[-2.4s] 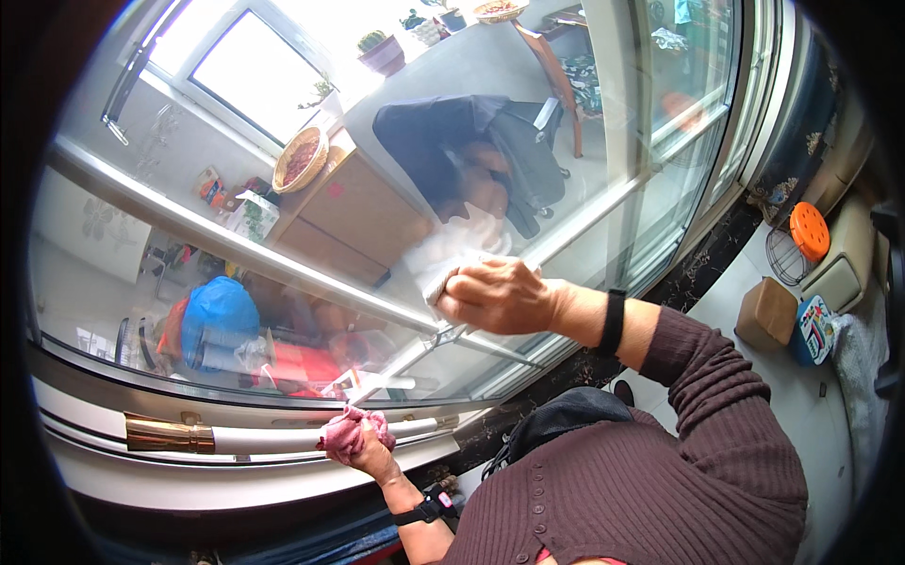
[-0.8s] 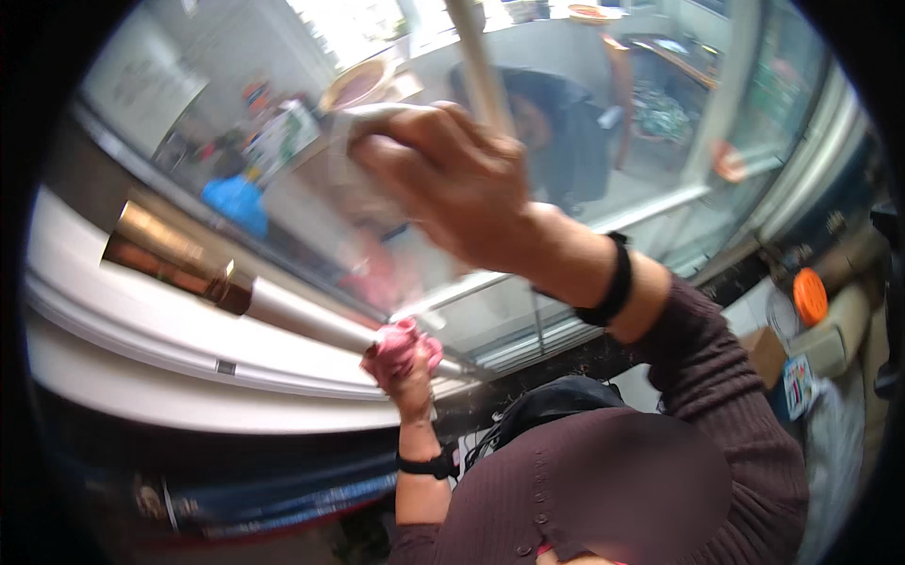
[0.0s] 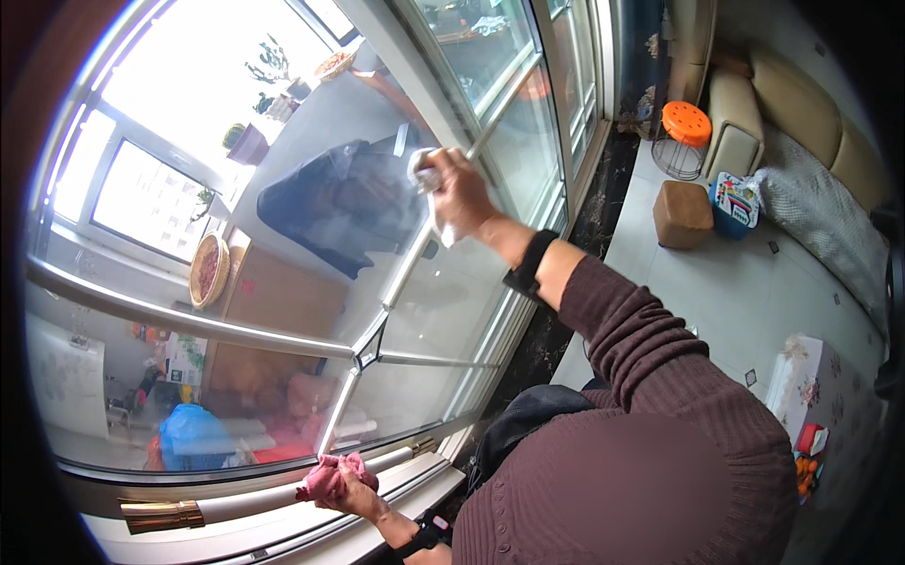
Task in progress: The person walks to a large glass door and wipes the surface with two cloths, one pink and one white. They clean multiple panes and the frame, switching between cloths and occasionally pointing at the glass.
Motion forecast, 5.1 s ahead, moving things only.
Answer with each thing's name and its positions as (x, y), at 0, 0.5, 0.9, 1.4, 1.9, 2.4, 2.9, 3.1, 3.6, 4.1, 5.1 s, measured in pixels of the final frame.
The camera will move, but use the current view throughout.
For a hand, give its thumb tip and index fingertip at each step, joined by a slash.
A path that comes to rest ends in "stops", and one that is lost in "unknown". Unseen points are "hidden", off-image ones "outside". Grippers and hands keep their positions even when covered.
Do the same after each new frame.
pink cloth: (334, 477) (248, 473) (318, 238) (261, 179) (355, 188) (253, 70) (432, 213) (379, 152) (408, 132) (84, 271) (247, 227)
white cloth: (431, 191) (588, 247) (646, 271) (659, 264) (649, 268) (652, 270) (633, 270) (624, 240) (618, 263) (624, 248) (416, 88)
left hand: (340, 456)/(319, 465) (262, 466)/(235, 482) (340, 253)/(323, 225) (274, 211)/(252, 176) (386, 214)/(377, 179) (277, 97)/(263, 59) (444, 224)/(444, 191) (396, 162)/(379, 141) (426, 140)/(430, 115) (113, 273)/(88, 257) (272, 200)/(240, 241)
right hand: (430, 190)/(423, 170) (580, 234)/(577, 218) (643, 258)/(641, 245) (657, 251)/(656, 237) (646, 258)/(644, 245) (650, 259)/(649, 246) (630, 259)/(627, 246) (622, 230)/(621, 218) (616, 252)/(611, 239) (620, 237)/(618, 227) (409, 106)/(407, 72)

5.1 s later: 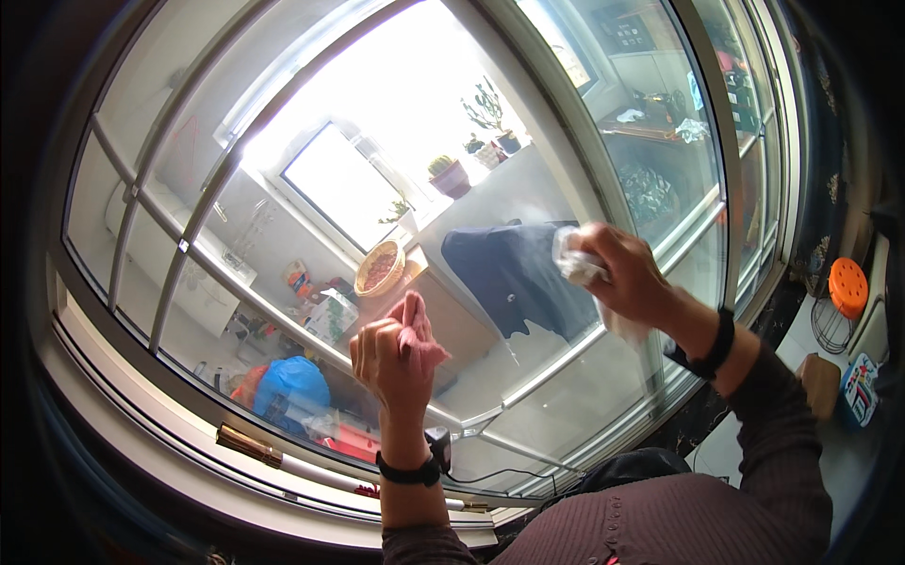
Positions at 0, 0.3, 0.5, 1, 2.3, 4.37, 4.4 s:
pink cloth: (414, 333) (407, 381) (414, 404) (451, 430) (459, 422) (465, 412) (465, 412)
white cloth: (580, 261) (565, 234) (554, 222) (549, 213) (555, 183) (558, 167) (557, 169)
left hand: (438, 325)/(407, 338) (420, 374)/(400, 386) (424, 389)/(409, 404) (455, 413)/(444, 427) (462, 408)/(455, 424) (472, 398)/(463, 415) (471, 399)/(462, 415)
right hand: (571, 273)/(575, 246) (446, 205)/(399, 170) (434, 198)/(382, 169) (432, 203)/(371, 175) (432, 173)/(381, 169) (439, 152)/(382, 159) (437, 152)/(380, 160)

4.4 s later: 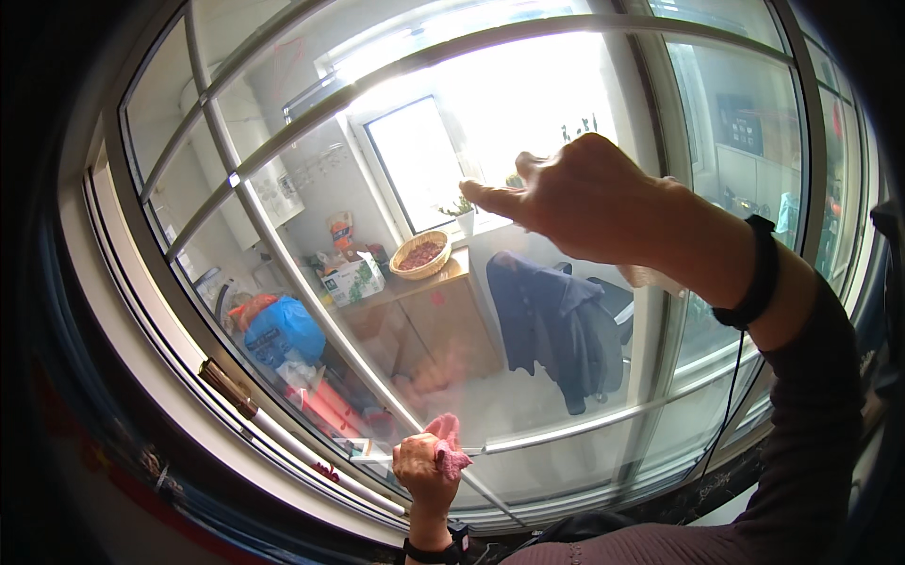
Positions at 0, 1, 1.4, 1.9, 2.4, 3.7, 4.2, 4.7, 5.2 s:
pink cloth: (448, 445) (447, 446) (442, 454) (423, 508) (390, 543) (288, 448) (362, 488) (331, 469) (339, 476)
white cloth: (646, 274) (499, 168) (509, 116) (508, 366) (412, 287) (466, 441) (505, 486) (522, 425) (584, 431)
sliding glass door: (474, 268) (474, 268) (474, 268) (474, 268) (474, 268) (494, 368) (499, 374) (471, 377) (493, 366)
left hand: (459, 435)/(444, 447) (452, 438)/(441, 450) (449, 442)/(437, 454) (427, 500)/(415, 507) (396, 535)/(383, 539) (293, 441)/(291, 433) (379, 480)/(365, 477) (311, 462)/(321, 444) (334, 461)/(332, 464)
right hand: (537, 199)/(476, 181) (470, 224)/(448, 198) (490, 164)/(457, 147) (513, 412)/(481, 402) (400, 293)/(385, 293) (452, 466)/(437, 464) (519, 482)/(500, 469) (527, 435)/(524, 432) (588, 429)/(594, 417)

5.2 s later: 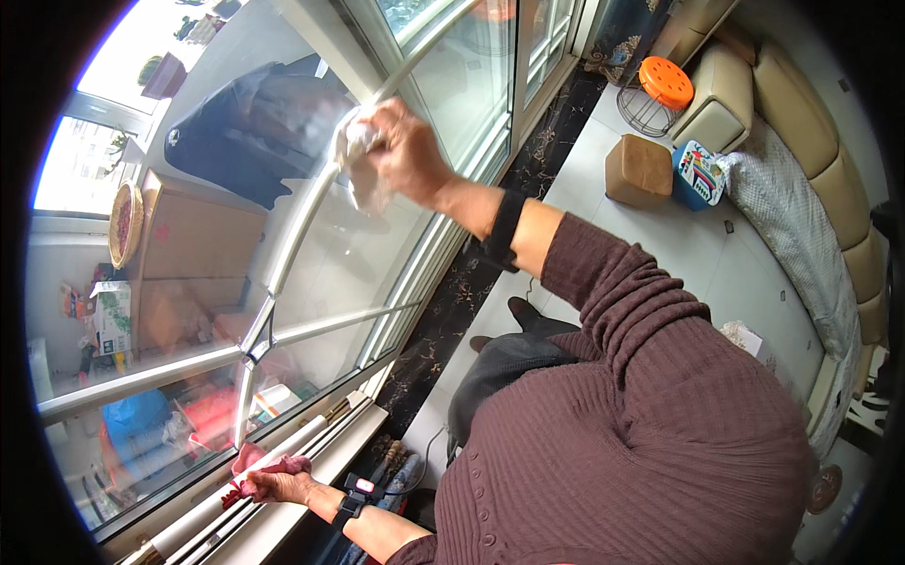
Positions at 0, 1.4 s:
white cloth: (361, 158) (410, 203)
sliding glass door: (226, 212) (208, 221)
left hand: (245, 467)/(252, 467) (271, 435)/(258, 449)
right hand: (362, 153)/(355, 134) (423, 167)/(430, 148)

